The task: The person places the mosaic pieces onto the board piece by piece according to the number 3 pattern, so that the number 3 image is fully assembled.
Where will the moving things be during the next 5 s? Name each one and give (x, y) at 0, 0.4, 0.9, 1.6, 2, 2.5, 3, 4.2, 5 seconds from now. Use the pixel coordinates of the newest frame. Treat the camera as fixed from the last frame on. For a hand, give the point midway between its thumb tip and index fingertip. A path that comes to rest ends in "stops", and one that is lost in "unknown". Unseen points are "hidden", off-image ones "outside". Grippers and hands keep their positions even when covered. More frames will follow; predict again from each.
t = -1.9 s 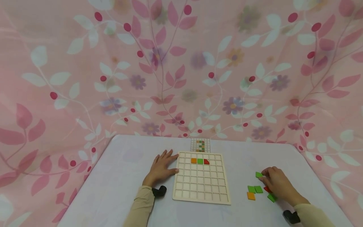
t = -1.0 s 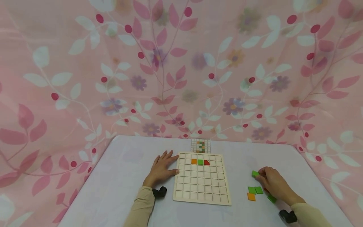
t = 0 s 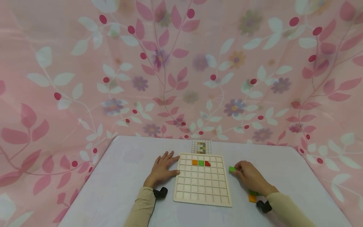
green square mosaic tile: (232, 169) (222, 167) (215, 165) (208, 167) stops
right hand: (234, 172) (224, 169) (216, 167) (209, 169) (208, 170) (209, 171) (209, 172) (209, 172) (215, 169)

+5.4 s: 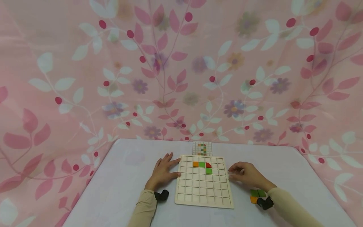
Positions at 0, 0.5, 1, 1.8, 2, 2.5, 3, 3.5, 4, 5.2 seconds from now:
right hand: (228, 175) (241, 185) (249, 191) (255, 195) (256, 195) (257, 199) (255, 201) (253, 203) stops

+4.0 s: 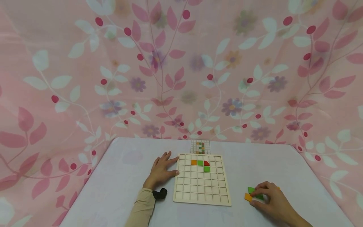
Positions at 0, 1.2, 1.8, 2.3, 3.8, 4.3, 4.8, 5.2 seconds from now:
orange square mosaic tile: (248, 197) (248, 195) (244, 194) (233, 184) (209, 175) stops
right hand: (250, 202) (250, 201) (246, 196) (236, 186) (210, 177) stops

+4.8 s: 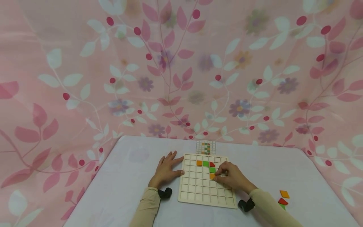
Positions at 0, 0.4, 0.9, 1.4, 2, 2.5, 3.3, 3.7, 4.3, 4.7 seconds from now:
right hand: (214, 179) (214, 177) (221, 173) (239, 179) (249, 191) (256, 194) (259, 196) (262, 197) (259, 197) (257, 196)

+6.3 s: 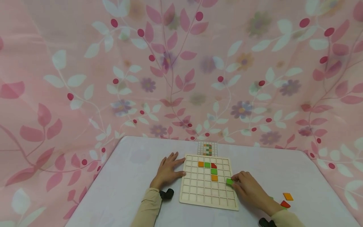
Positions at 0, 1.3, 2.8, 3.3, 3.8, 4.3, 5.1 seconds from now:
green square mosaic tile: (230, 182) (212, 179) (207, 177) stops
right hand: (232, 184) (213, 180) (208, 179) (208, 179) (204, 178) stops

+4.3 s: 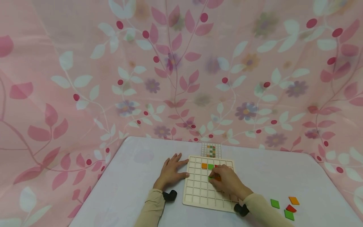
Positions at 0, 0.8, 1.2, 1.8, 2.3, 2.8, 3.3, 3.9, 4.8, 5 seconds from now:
right hand: (209, 181) (209, 181) (209, 181) (220, 178) (247, 180) (269, 186) (286, 191) (280, 200) (276, 206) (277, 206)

